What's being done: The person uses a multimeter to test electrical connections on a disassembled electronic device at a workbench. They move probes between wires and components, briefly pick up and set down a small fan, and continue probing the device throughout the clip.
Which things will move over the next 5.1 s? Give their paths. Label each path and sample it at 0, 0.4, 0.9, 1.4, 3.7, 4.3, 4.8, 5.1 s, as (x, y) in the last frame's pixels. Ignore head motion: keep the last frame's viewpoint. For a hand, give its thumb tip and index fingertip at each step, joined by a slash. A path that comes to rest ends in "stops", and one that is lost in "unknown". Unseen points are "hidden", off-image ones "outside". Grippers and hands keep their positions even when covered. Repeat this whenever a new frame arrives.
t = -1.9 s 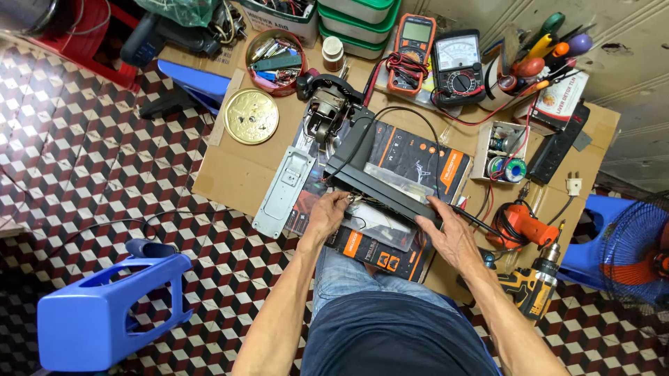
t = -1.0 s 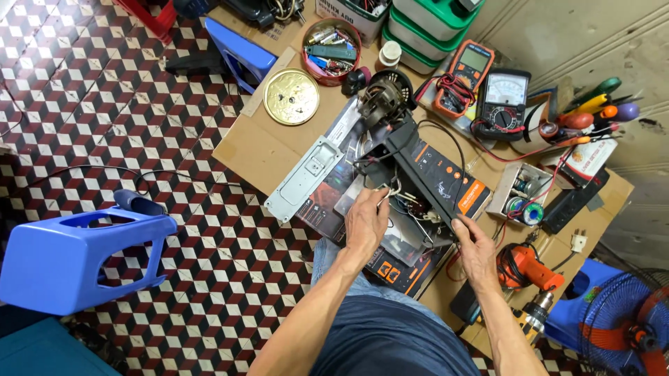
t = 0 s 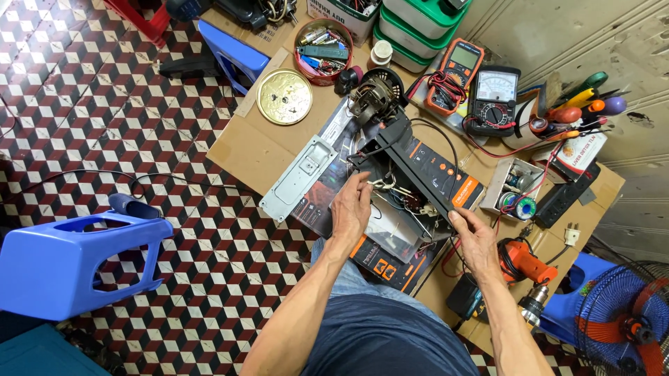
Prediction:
dark gray fan base with motor: (410, 170) (409, 171) (409, 171) (410, 176) (395, 198) stops
black test probe: (490, 249) (490, 249) (490, 249) (490, 249) (490, 249) (490, 249) (504, 240) (483, 249)
left hand: (369, 186)/(366, 174) (369, 180)/(366, 171) (369, 183)/(367, 173) (344, 200)/(345, 192) (385, 225)/(382, 227) (387, 214)/(380, 214) (393, 218)/(384, 218) (402, 229)/(387, 232)

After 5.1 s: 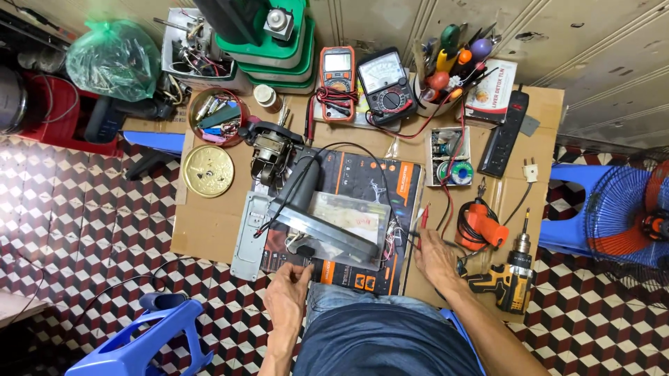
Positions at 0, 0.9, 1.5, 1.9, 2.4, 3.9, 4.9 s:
black test probe: (412, 239) (425, 231) (377, 242) (348, 249) (314, 257) (319, 247) (323, 248)
left hand: (310, 267)/(300, 275) (311, 279)/(305, 279) (285, 276)/(280, 269) (277, 258)/(272, 248) (285, 247)/(292, 244) (281, 260)/(287, 245) (296, 249)/(298, 244)
right hand: (417, 250)/(421, 229) (421, 240)/(421, 220) (360, 290)/(368, 275) (313, 301)/(315, 293) (302, 259)/(304, 252) (306, 244)/(308, 246) (309, 246)/(310, 245)

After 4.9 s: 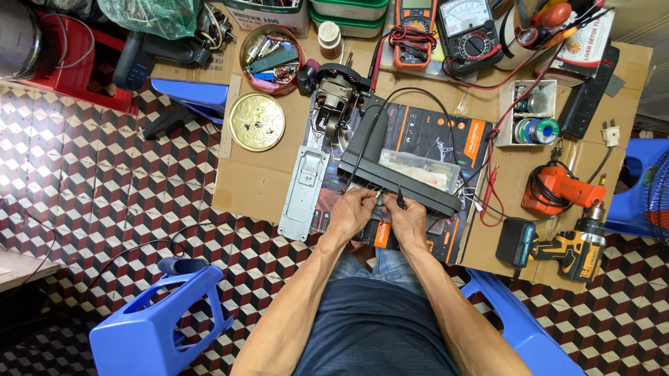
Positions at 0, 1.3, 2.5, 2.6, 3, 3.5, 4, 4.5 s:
dark gray fan base with motor: (394, 181) (394, 181) (394, 181) (394, 181) (398, 181) (409, 174) stops
black test probe: (400, 201) (396, 205) (408, 197) (408, 196) (408, 194) (420, 189) stops
left hand: (373, 199)/(373, 195) (370, 201)/(369, 198) (372, 205)/(364, 206) (372, 205)/(365, 206) (372, 204)/(368, 202) (392, 189)/(387, 188) (387, 193)/(383, 194) (386, 196)/(380, 197)
right hand: (385, 198)/(383, 197) (382, 198)/(380, 213) (387, 190)/(387, 195) (387, 190)/(388, 194) (388, 189)/(389, 193) (399, 182)/(401, 189) stops

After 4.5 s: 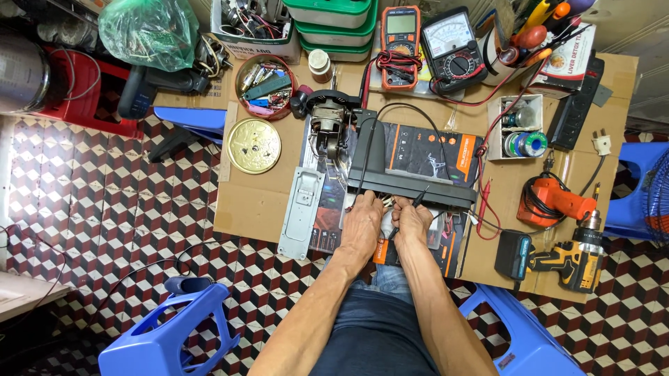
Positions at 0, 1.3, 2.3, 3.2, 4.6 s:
black test probe: (417, 200) (419, 197) (424, 200) (428, 212) outside
left hand: (382, 211)/(377, 212) (384, 213)/(380, 211) (392, 205)/(393, 205) (391, 208)/(391, 205) (382, 237)/(381, 231)
right hand: (396, 196)/(398, 199) (397, 197)/(399, 201) (403, 197)/(401, 199) (410, 208)/(404, 212) outside

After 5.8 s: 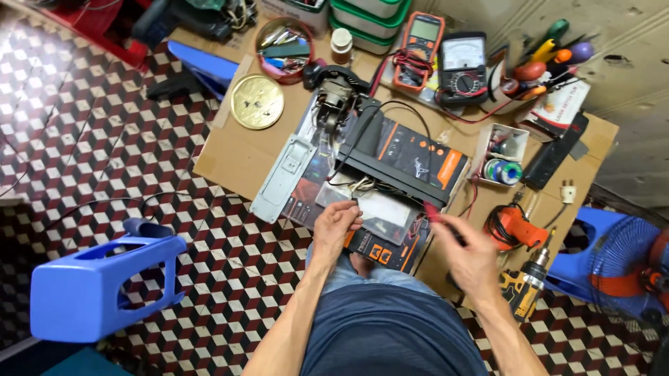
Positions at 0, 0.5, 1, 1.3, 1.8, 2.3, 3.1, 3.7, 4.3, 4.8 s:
black test probe: (455, 234) (384, 224) (379, 222) (390, 217) (381, 208) (381, 206) (377, 192) (383, 199) (405, 221) outside
red test probe: (433, 213) (366, 218) (364, 219) (368, 223) (371, 228) (372, 226) (367, 214) (372, 218) (388, 219) outside
small black wired capacitor: (354, 202) (355, 203) (355, 202) (352, 202) (353, 204) (353, 203) (345, 192) (350, 196) (357, 198) (351, 198)
left hand: (353, 208)/(351, 202) (351, 209)/(353, 204) (350, 209)/(352, 208) (351, 211)/(352, 211) (354, 216)/(354, 217) (354, 216)/(354, 216) (349, 206)/(350, 206) (353, 206)/(352, 206) (363, 203)/(364, 202) (341, 203)/(343, 203)
right hand: (439, 226)/(442, 215) (370, 226)/(370, 219) (368, 223)/(369, 214) (384, 198)/(375, 193) (377, 189)/(372, 185) (377, 186)/(373, 181) (370, 176)/(364, 172) (373, 180)/(367, 175) (387, 224)/(384, 220) outside

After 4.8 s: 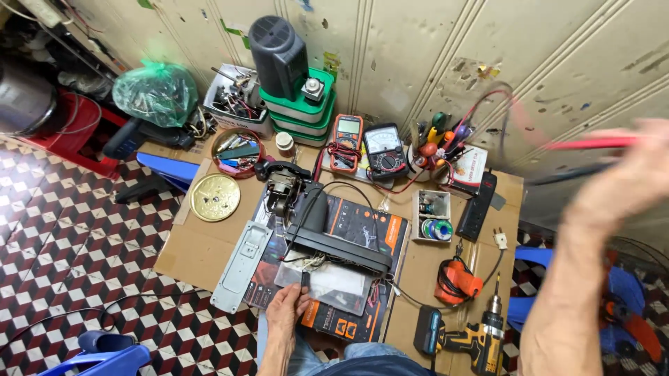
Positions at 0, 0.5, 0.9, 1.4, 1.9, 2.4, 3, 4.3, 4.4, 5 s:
orange digital multimeter: (346, 144) (346, 144) (346, 144) (332, 138) (338, 138) (333, 151) (320, 190) (317, 336) (322, 328) outside
black test probe: (575, 172) (452, 185) (456, 181) hidden hidden hidden hidden hidden hidden hidden
red test probe: (594, 142) (467, 180) (458, 182) stops
bundled red and black multimeter leads: (340, 151) (340, 151) (340, 151) (327, 146) (324, 149) (330, 152) (303, 201) outside outside outside
left hand: (296, 286)/(299, 286) (293, 281)/(298, 282) (300, 281)/(304, 282) (298, 290)/(300, 292) (299, 294)/(297, 290) (309, 146)/(317, 158) (321, 176)/(329, 183) (305, 337)/(298, 293) (309, 327)/(303, 285) outside/(420, 339)
right hand: (624, 132)/(605, 129) (471, 175)/(466, 179) (405, 179)/(406, 177) (339, 154)/(343, 149) (331, 152)/(334, 145) (346, 157)/(349, 153) (326, 219)/(321, 207) outside outside outside

